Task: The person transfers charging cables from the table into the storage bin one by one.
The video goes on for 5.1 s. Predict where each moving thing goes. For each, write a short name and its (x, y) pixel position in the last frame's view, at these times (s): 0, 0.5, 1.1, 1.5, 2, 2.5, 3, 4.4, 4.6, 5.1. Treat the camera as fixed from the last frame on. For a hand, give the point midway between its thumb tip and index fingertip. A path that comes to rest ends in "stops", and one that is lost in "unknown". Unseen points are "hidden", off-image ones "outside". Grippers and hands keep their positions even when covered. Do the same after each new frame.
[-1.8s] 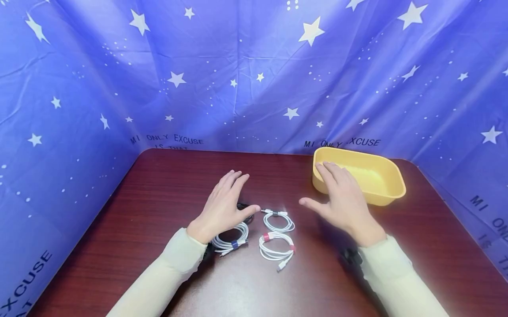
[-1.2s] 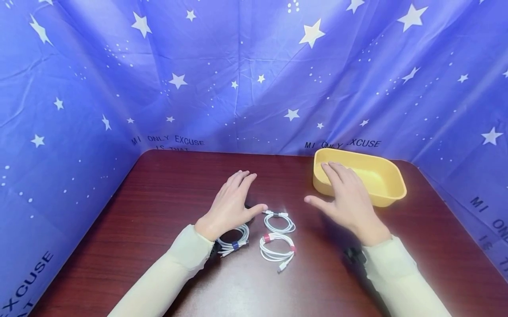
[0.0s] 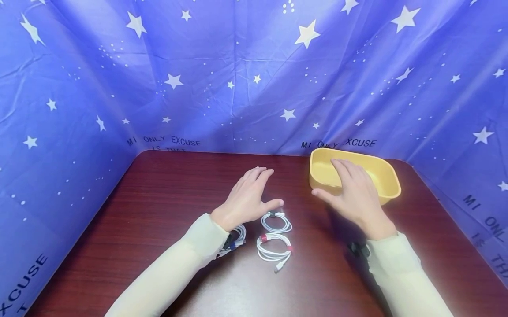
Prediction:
left hand: (284, 186) (293, 186) (304, 182) (309, 182) (315, 179) (317, 176) (319, 174) (323, 172) (325, 175) (328, 172)
right hand: (331, 176) (334, 174) (340, 171) (344, 171) (350, 170) (357, 169) (366, 170) (385, 176) (384, 179) (388, 181)

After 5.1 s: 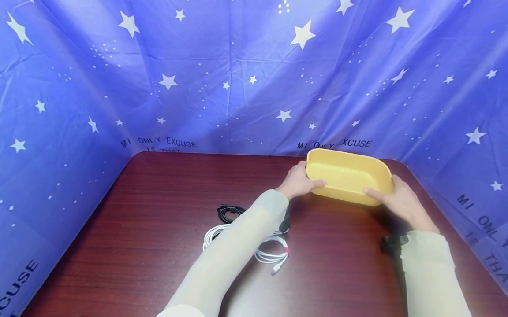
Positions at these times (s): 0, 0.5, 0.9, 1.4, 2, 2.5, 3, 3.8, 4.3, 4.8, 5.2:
left hand: (325, 173) (325, 176) (323, 172) (322, 170) (322, 170) (321, 170) (321, 170) (318, 171) stops

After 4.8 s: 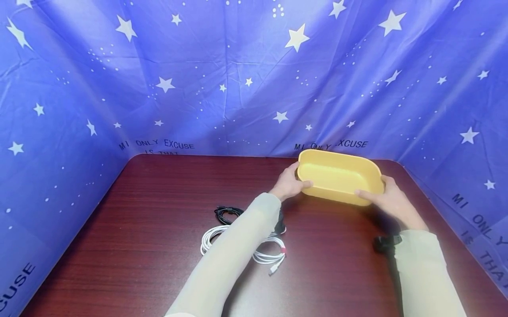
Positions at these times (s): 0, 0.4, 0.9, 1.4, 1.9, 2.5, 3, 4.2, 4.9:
yellow plastic storage bin: (341, 177) (339, 177) (338, 177) (336, 178) (334, 177) (333, 177) (332, 177) stops
left hand: (313, 172) (311, 172) (310, 172) (309, 172) (307, 172) (305, 172) (305, 172) stops

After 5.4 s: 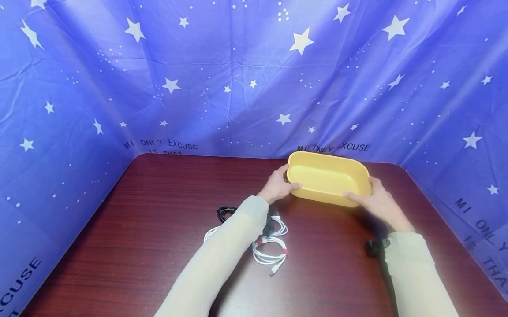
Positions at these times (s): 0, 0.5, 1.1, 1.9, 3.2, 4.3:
yellow plastic storage bin: (329, 179) (328, 179) (327, 179) (324, 180) (320, 179) (316, 179)
left hand: (302, 174) (301, 174) (299, 175) (297, 175) (294, 175) (290, 175)

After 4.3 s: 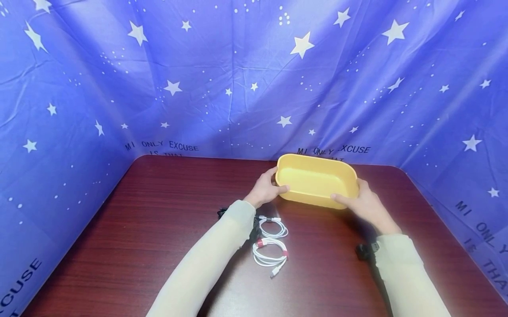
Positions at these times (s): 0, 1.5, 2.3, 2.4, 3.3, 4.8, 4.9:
yellow plastic storage bin: (317, 181) (312, 181) (308, 181) (308, 181) (306, 181) (302, 180) (301, 180)
left hand: (291, 177) (286, 177) (282, 177) (281, 177) (280, 177) (276, 178) (275, 178)

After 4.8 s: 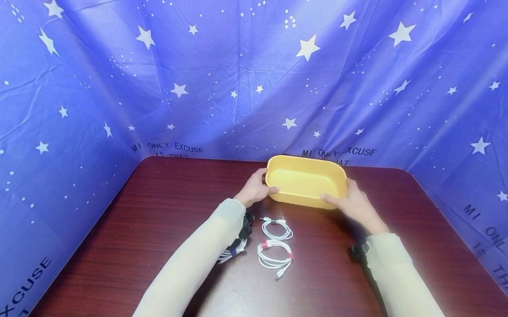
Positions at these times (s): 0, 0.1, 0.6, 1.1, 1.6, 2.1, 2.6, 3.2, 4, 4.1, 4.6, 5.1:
yellow plastic storage bin: (306, 182) (306, 182) (305, 182) (304, 182) (302, 182) (300, 182) (300, 181) (298, 181) (295, 181) stops
left hand: (280, 180) (280, 180) (278, 180) (277, 180) (276, 180) (274, 180) (273, 180) (271, 180) (270, 180) stops
right hand: (343, 186) (343, 187) (342, 186) (340, 186) (337, 186) (337, 186) (335, 186) (333, 186) stops

